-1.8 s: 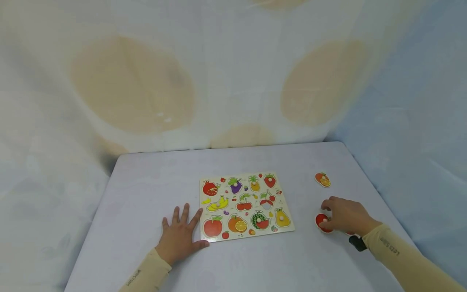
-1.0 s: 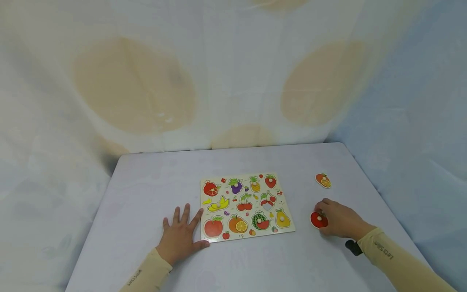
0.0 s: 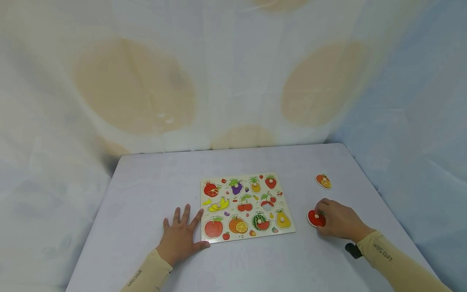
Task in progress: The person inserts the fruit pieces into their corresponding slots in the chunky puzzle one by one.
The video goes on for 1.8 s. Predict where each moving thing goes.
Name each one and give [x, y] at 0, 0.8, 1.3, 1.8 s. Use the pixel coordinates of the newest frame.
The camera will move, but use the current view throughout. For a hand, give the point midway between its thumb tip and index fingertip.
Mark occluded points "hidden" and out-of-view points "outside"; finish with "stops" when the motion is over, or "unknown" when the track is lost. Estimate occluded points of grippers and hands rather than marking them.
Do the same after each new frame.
red apple puzzle piece: [317, 217] [313, 214] [300, 208] hidden
right hand: [317, 223] [313, 219] [301, 213] unknown

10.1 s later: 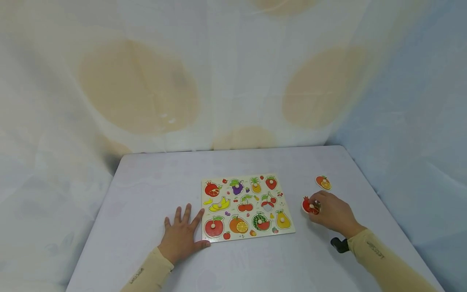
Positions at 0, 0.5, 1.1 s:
red pomegranate puzzle piece: [312, 206] [278, 196] hidden
right hand: [311, 210] [277, 202] unknown

